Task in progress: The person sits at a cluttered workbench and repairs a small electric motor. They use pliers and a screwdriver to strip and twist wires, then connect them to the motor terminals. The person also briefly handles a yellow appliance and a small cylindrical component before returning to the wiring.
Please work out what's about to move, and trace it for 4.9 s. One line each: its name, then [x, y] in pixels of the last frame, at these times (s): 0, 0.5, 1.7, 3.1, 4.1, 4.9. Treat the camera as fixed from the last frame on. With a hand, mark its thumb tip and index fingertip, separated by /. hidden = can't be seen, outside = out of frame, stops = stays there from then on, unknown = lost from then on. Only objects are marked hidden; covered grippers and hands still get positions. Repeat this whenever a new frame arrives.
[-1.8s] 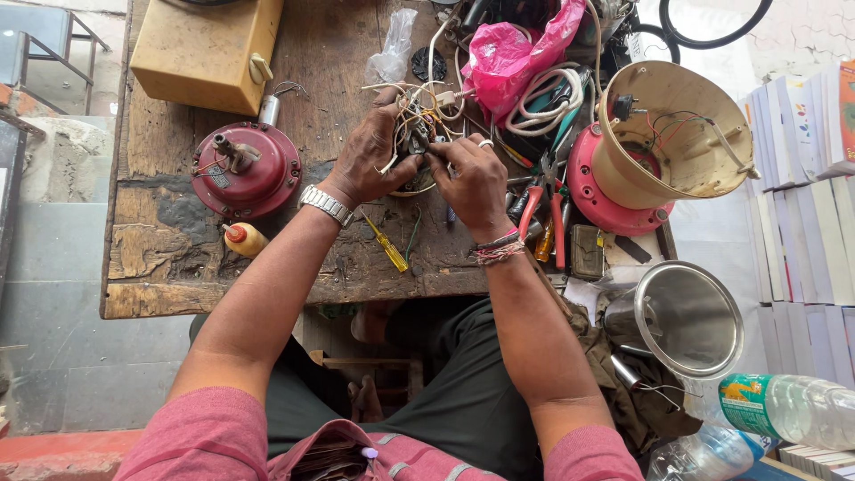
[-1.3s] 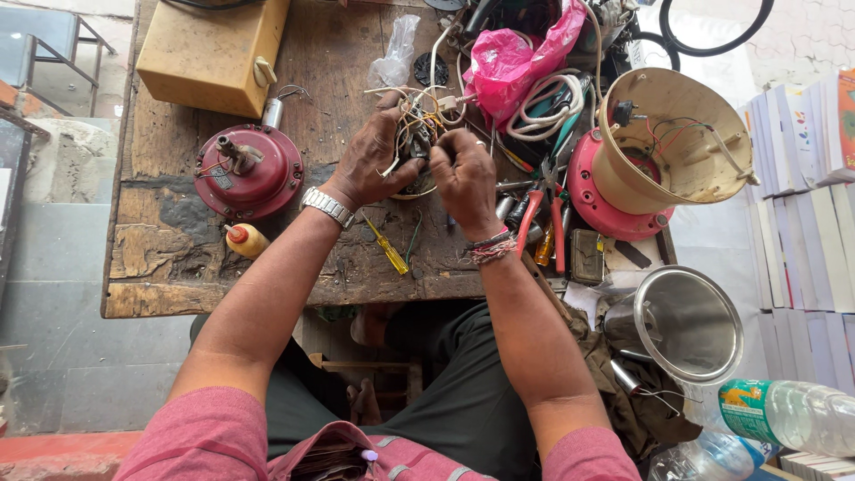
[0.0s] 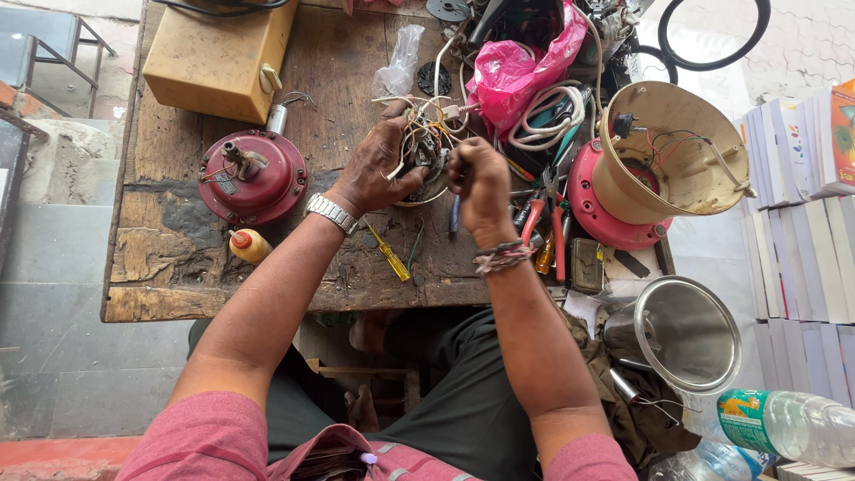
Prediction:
small electric motor with loose wires in a round beige housing: [421, 159] [421, 160] [407, 148] [413, 157] [417, 164] [410, 155]
left hand: [421, 171]/[411, 116] [422, 171]/[410, 118] [408, 144]/[402, 86] [412, 180]/[405, 115] [365, 150]/[363, 153] [388, 186]/[380, 188]
right hand: [463, 147]/[461, 155] [465, 170]/[443, 156] [433, 153]/[438, 145] [438, 173]/[443, 164] [470, 183]/[483, 159] [436, 177]/[442, 161]

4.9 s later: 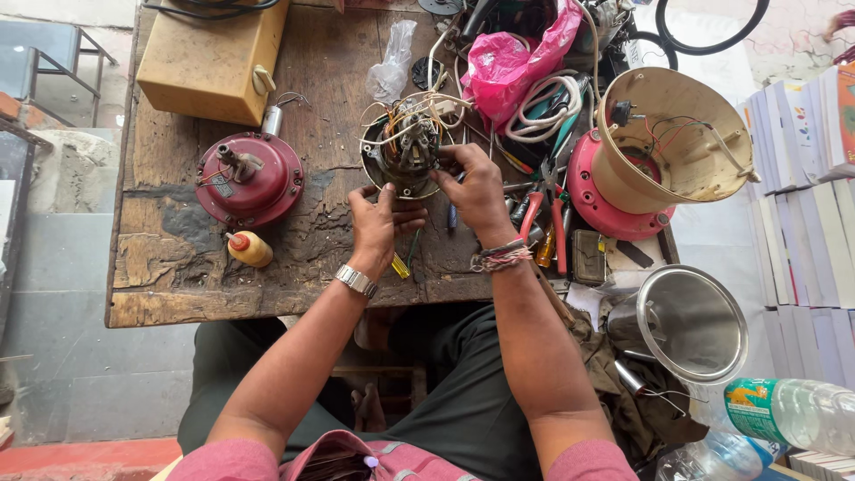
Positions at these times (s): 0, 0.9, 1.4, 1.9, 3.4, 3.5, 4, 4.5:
left hand: [387, 184]/[379, 186] [360, 233]/[345, 219] [385, 266]/[368, 242] [348, 260]/[325, 235] [360, 272]/[345, 255] [355, 270]/[343, 253] [390, 201]/[383, 190] [366, 142]/[362, 158]
right hand: [434, 173]/[440, 156] [517, 169]/[521, 160] [492, 199]/[496, 179] [496, 193]/[493, 185] [533, 207]/[536, 195] [477, 212]/[476, 199] [392, 209]/[388, 204] [466, 181]/[466, 170]

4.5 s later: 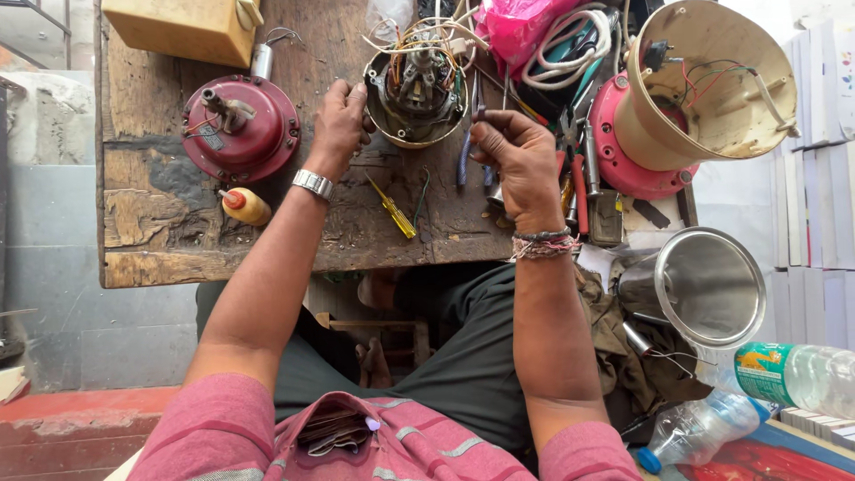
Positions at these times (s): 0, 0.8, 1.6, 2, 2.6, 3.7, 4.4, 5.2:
left hand: [365, 84]/[360, 103] [432, 124]/[437, 83] [426, 120]/[430, 94] [450, 147]/[456, 129] [426, 122]/[424, 84] [428, 123]/[441, 82] [436, 123]/[440, 87] [436, 110]/[438, 88]
right hand: [476, 129]/[476, 117] [444, 122]/[455, 121] [456, 127]/[461, 120] [456, 145]/[449, 138] [452, 135]/[445, 135] [451, 138]/[453, 128] [450, 127]/[453, 112] [448, 125]/[450, 108]

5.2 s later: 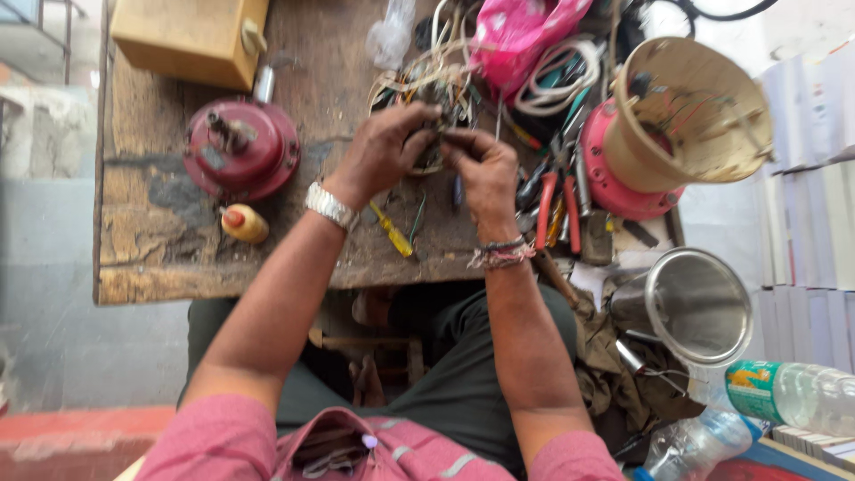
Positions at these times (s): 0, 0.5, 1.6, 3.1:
left hand: [433, 134]/[435, 114] [432, 136]/[436, 115] [429, 149]/[438, 111] [376, 216]/[376, 208]
right hand: [444, 148]/[446, 132] [443, 137]/[446, 130] [448, 137]/[451, 130] [552, 107]/[556, 106]

